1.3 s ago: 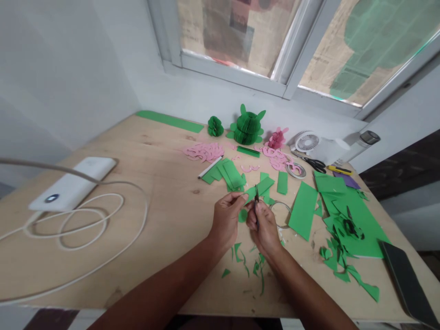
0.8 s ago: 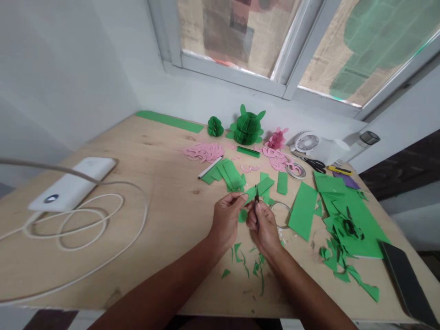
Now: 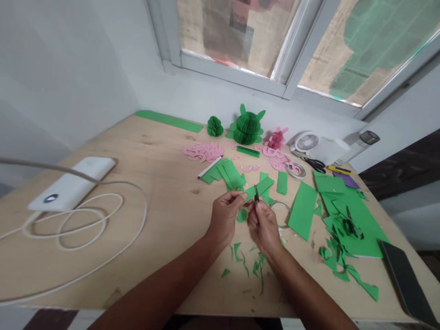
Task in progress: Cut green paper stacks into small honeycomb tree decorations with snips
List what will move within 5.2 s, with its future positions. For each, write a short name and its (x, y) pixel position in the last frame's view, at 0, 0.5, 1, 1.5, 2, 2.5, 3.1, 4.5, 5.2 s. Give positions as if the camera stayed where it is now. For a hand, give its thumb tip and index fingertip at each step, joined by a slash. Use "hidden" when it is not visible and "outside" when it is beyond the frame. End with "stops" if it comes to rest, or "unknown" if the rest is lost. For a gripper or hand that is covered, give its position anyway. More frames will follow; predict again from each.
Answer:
small metal thread snips: (256, 201) (257, 201) (254, 201) (249, 202) (247, 204) (246, 207) (246, 207) (244, 210) (249, 206)
small rounded green paper strip: (248, 198) (248, 197) (245, 194) (239, 195) (236, 200) (235, 205) (235, 205) (233, 211) (237, 205)
left hand: (249, 196)/(246, 196) (250, 195)/(245, 196) (247, 192)/(242, 195) (241, 194)/(236, 195) (238, 198)/(232, 199) (239, 204)/(233, 203) (239, 203)/(232, 203) (237, 211)/(232, 211) (240, 205)/(235, 204)
right hand: (258, 202)/(251, 211) (259, 203)/(253, 212) (256, 203)/(250, 214) (252, 206)/(247, 217) (250, 207)/(244, 217) (249, 209)/(243, 220) (248, 209)/(244, 221) (247, 212)/(244, 225) (252, 207)/(247, 217)

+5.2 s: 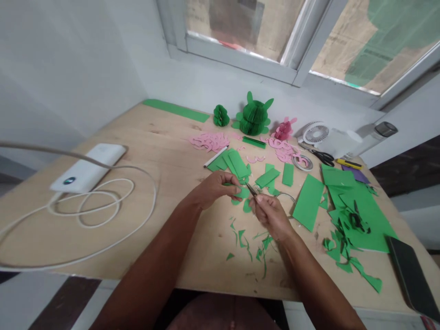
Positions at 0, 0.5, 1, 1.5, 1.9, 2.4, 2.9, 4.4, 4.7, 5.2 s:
small metal thread snips: (254, 195) (269, 189) (262, 195) (263, 194) (258, 197) (257, 195) stops
small rounded green paper strip: (242, 193) (257, 194) (248, 203) (248, 190) stops
left hand: (245, 193)/(240, 192) (259, 193)/(255, 194) (255, 199)/(253, 200) (251, 183)/(248, 183) (252, 184)/(250, 185) stops
right hand: (257, 196)/(251, 206) (257, 196)/(263, 201) (253, 203)/(258, 207) (268, 190)/(257, 197) (262, 192)/(255, 205) (261, 191)/(257, 207) (260, 191)/(258, 207) (263, 190)/(256, 201) (263, 190)/(258, 204) (262, 190)/(255, 201)

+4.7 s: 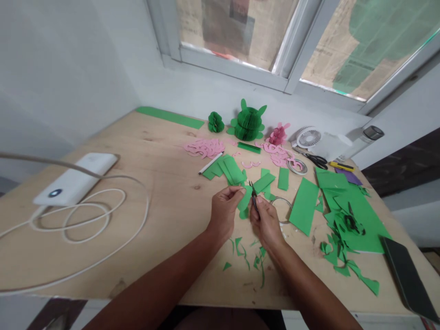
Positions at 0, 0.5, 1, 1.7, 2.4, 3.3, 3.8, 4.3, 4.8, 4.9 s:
small metal thread snips: (254, 198) (254, 198) (254, 198) (254, 199) (254, 197) (259, 197) (260, 196) (274, 191) (272, 192) (270, 193)
small rounded green paper strip: (245, 199) (244, 199) (245, 199) (244, 200) (244, 199) (248, 201) (248, 198) (256, 197) (255, 204) (254, 205)
left hand: (247, 191)/(246, 193) (246, 191)/(246, 193) (246, 191)/(245, 193) (246, 191)/(245, 192) (246, 191)/(245, 192) (250, 193)/(248, 193) (251, 193)/(246, 195) (252, 197)/(247, 197) (257, 202)/(256, 200) (258, 203)/(256, 203)
right hand: (258, 196)/(254, 210) (258, 196)/(252, 207) (258, 196)/(251, 208) (258, 195)/(251, 207) (258, 195)/(252, 208) (249, 205)/(254, 209) (250, 205)/(253, 207) (263, 198)/(267, 199) (261, 200)/(265, 202) (259, 201)/(263, 203)

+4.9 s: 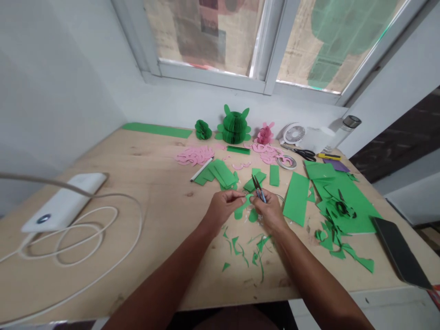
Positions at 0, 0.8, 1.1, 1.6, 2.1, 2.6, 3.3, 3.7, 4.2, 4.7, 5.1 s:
small metal thread snips: (259, 189) (248, 197) (247, 198) (249, 197) (248, 198) (247, 197) (247, 197) (246, 198) (241, 199) (241, 200) (243, 203)
small rounded green paper strip: (245, 203) (235, 196) (235, 196) (233, 197) (234, 198) (233, 199) (232, 200) (230, 201) (226, 202) (226, 206) (225, 210)
left hand: (248, 200)/(247, 200) (238, 190)/(236, 192) (238, 189)/(237, 192) (238, 192)/(235, 194) (237, 193)/(235, 195) (236, 194)/(235, 197) (236, 195)/(234, 196) (236, 195)/(233, 197) (232, 198)/(228, 198) (234, 204)/(230, 205) (233, 208)/(230, 209)
right hand: (249, 198)/(254, 200) (251, 192)/(244, 202) (250, 194)/(241, 202) (250, 193)/(249, 207) (248, 194)/(250, 210) (248, 194)/(246, 209) (248, 194)/(248, 208) (247, 195)/(247, 208) (243, 197)/(241, 211) (246, 200)/(244, 214) (248, 204)/(249, 218)

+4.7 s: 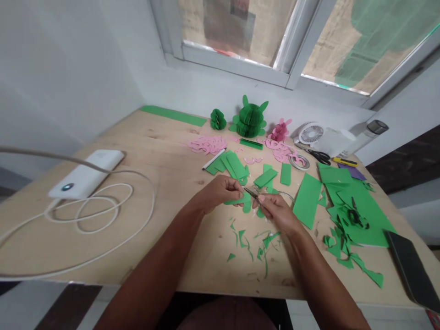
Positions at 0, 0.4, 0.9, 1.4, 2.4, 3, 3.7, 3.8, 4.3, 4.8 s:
small metal thread snips: (253, 194) (254, 198) (253, 202) (253, 203) (253, 204) (253, 205) (253, 204) (253, 205) (261, 191) (268, 189)
small rounded green paper strip: (239, 199) (237, 202) (237, 207) (237, 208) (237, 209) (236, 209) (237, 209) (237, 209) (236, 203) (251, 202)
left hand: (247, 198)/(242, 198) (245, 201)/(242, 202) (243, 206)/(242, 207) (243, 207)/(242, 210) (243, 209)/(242, 209) (243, 209)/(242, 209) (242, 209)/(241, 209) (242, 209)/(241, 209) (248, 200)/(244, 200) (260, 197)/(254, 199)
right hand: (259, 196)/(254, 209) (261, 200)/(259, 214) (259, 204)/(262, 218) (259, 206)/(264, 220) (258, 206)/(262, 219) (258, 206)/(261, 220) (258, 207)/(260, 220) (257, 207)/(260, 221) (266, 192)/(261, 204) (258, 195)/(263, 201)

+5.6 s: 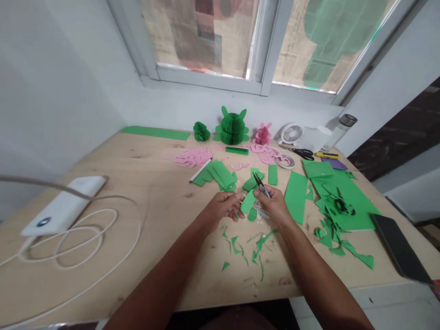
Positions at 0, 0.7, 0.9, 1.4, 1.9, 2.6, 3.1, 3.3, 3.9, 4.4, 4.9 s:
small metal thread snips: (262, 186) (262, 185) (262, 185) (262, 187) (264, 187) (262, 188) (271, 184) (274, 182) (270, 185) (268, 188) (266, 189)
small rounded green paper strip: (248, 202) (247, 201) (247, 201) (248, 201) (248, 199) (248, 197) (255, 191) (257, 188) (254, 191) (251, 193) (250, 194)
left hand: (247, 196)/(246, 206) (247, 204)/(243, 209) (244, 202)/(242, 206) (249, 204)/(243, 208) (246, 203)/(242, 207) (246, 200)/(240, 207) (234, 192)/(232, 197) (228, 186)/(227, 191) (196, 146)/(199, 146) (192, 131)/(195, 131) (194, 131)/(196, 131)

